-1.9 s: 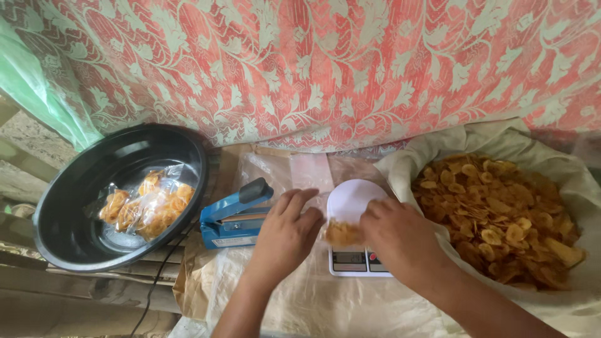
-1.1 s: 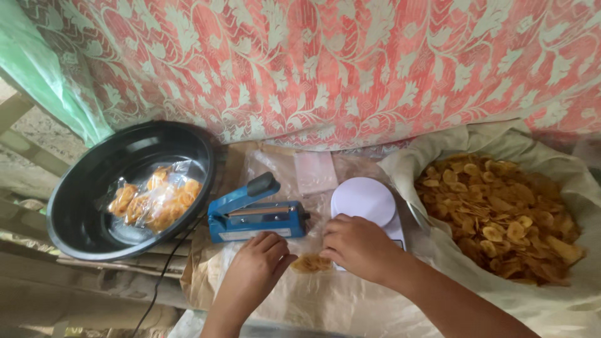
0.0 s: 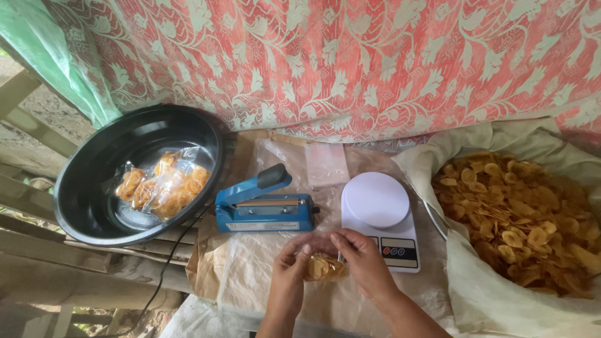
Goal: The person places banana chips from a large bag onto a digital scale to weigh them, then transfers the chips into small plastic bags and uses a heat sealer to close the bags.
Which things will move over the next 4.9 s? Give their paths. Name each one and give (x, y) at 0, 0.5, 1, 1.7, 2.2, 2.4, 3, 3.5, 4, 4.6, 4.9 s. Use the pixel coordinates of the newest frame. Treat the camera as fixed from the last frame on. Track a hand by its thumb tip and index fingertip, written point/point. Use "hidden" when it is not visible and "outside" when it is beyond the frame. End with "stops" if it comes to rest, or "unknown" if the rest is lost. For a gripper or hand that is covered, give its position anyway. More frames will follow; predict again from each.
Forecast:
small clear bag of banana chips: (324, 264) (332, 257) (332, 195) (265, 202) (265, 203) (264, 202) (269, 201) (269, 202) (272, 201) (264, 188) (265, 187)
left hand: (306, 254)/(311, 248) (302, 232)/(320, 235) (265, 220)/(278, 214) (253, 220)/(250, 210) (258, 207)/(263, 213) (251, 211)/(259, 213) (253, 213)/(245, 214) (258, 214)/(261, 209) (257, 215)/(256, 211) (256, 215)/(251, 212) (256, 214)/(251, 212)
right hand: (334, 238)/(325, 238) (347, 231)/(340, 229) (341, 182)/(337, 176) (281, 212)/(269, 208) (289, 220)/(279, 215) (292, 213)/(279, 204) (293, 214)/(282, 205) (291, 215)/(283, 207) (300, 182)/(291, 170) (282, 198)/(270, 186) (283, 202)/(273, 188)

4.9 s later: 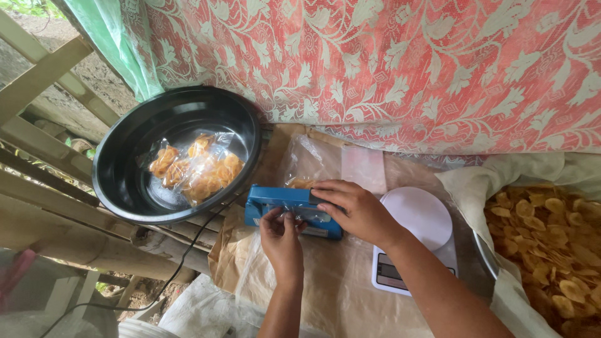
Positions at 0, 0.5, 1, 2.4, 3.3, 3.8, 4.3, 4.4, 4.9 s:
small clear bag of banana chips: (300, 187) (301, 185) (302, 189) (301, 186) (366, 238) (346, 269) (338, 275) (336, 279) (177, 161)
left hand: (288, 213)/(282, 210) (285, 217)/(273, 211) (289, 216)/(294, 220) (292, 214)/(297, 219) (358, 230)/(364, 236) (342, 270)/(345, 249) (325, 268)/(332, 257) (323, 268)/(324, 253) (186, 165)/(185, 160)
right hand: (322, 209)/(313, 191) (323, 210)/(316, 193) (321, 212)/(315, 196) (318, 206)/(313, 190) (358, 250)/(360, 222) (347, 273)/(345, 254) (345, 273)/(338, 262) (340, 276)/(336, 262) (361, 268)/(357, 244)

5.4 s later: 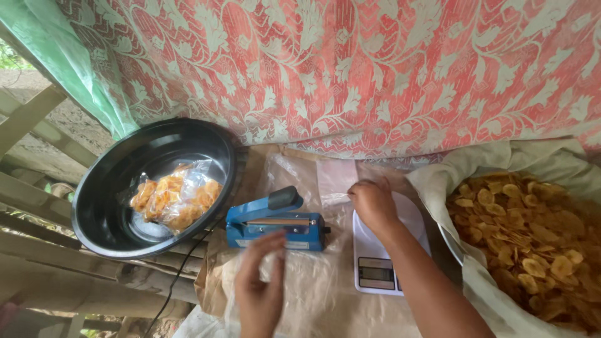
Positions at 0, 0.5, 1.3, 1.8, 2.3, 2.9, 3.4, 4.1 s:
small clear plastic bag: hidden (340, 184) (382, 262) (364, 262) (375, 257) (373, 248) (371, 245) (374, 243)
left hand: (282, 254)/(283, 244) (356, 263)/(355, 250) (348, 250)/(351, 238) (358, 267)/(357, 268) (361, 254)/(354, 254) (353, 254)/(364, 242) (348, 250)/(360, 234) (358, 248)/(370, 233)
right hand: (351, 198)/(350, 197) (346, 193)/(355, 168) (383, 258)/(380, 267) (354, 274)/(361, 254) (391, 254)/(392, 246) (501, 186)/(533, 183) (482, 207)/(500, 187) (529, 241)/(527, 209)

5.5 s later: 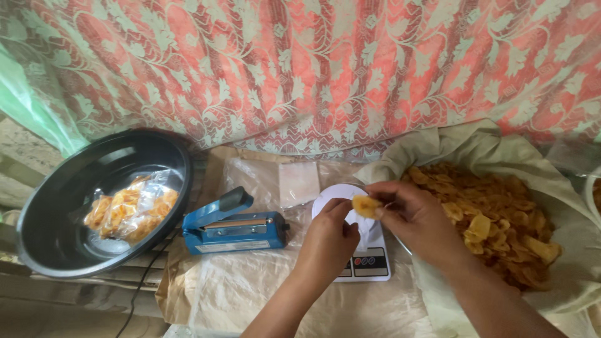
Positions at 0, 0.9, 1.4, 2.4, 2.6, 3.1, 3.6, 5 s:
small clear plastic bag: (362, 228) (365, 227) (363, 231) (359, 218) (357, 220) (360, 221) (355, 222) (351, 219)
banana chip: hidden (455, 206) (367, 214) (353, 209) hidden hidden hidden hidden
left hand: (353, 227)/(358, 205) (360, 233)/(361, 210) (364, 231)/(362, 202) (354, 219)/(352, 193) (351, 218)/(349, 191) (358, 223)/(359, 195) (351, 217)/(349, 191) (348, 217)/(346, 191)
right hand: (379, 211)/(372, 189) (463, 211)/(462, 203) (379, 222)/(379, 214) (380, 208)/(374, 189) (470, 207)/(478, 198) (457, 202)/(464, 192) (424, 185)/(426, 172) (459, 208)/(453, 191)

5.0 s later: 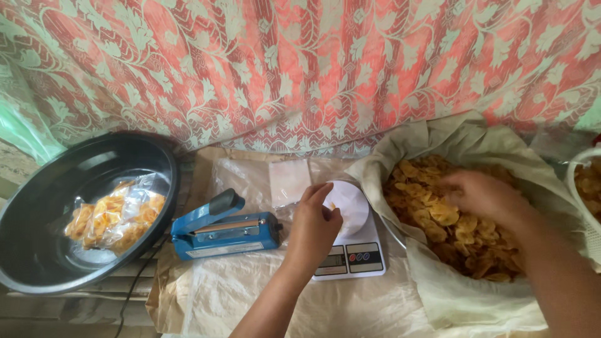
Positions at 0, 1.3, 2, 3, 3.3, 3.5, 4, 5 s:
small clear plastic bag: (339, 213) (342, 210) (337, 211) (341, 210) (327, 209) (331, 209) (331, 209) (335, 205)
left hand: (337, 211)/(333, 185) (344, 211)/(339, 184) (332, 208)/(327, 183) (337, 213)/(336, 185) (324, 206)/(318, 182) (326, 208)/(322, 182) (329, 207)/(324, 182) (336, 204)/(329, 178)
right hand: (444, 194)/(437, 178) (361, 189)/(352, 174) (465, 202)/(462, 192) (351, 185)/(352, 175) (422, 181)/(426, 172) (422, 222)/(419, 194) (413, 172)/(410, 163) (423, 176)/(433, 162)

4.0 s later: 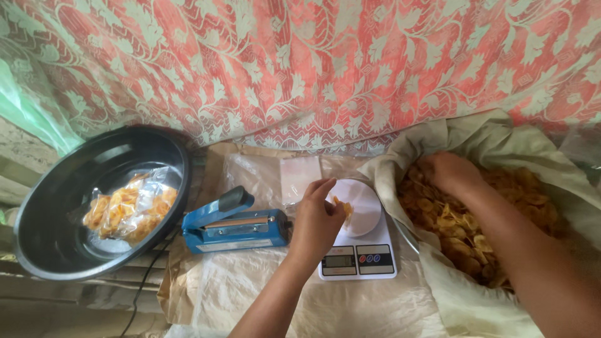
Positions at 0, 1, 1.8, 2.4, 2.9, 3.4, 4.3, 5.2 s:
small clear plastic bag: (342, 208) (346, 205) (353, 206) (359, 210) (348, 212) (350, 206) (358, 210) (339, 207)
few banana chips: hidden hidden (462, 175) (361, 183) (349, 188) (367, 177) hidden hidden
left hand: (340, 206)/(335, 181) (346, 203)/(340, 177) (353, 206)/(349, 179) (356, 208)/(354, 181) (344, 203)/(340, 181) (342, 204)/(343, 181) (336, 214)/(337, 211) (327, 201)/(325, 191)
right hand: (427, 174)/(424, 164) (438, 178)/(449, 163) (460, 169)/(461, 157) (358, 184)/(359, 170) (350, 186)/(346, 175) (376, 178)/(369, 171) (377, 190)/(374, 189) (368, 190)/(367, 183)

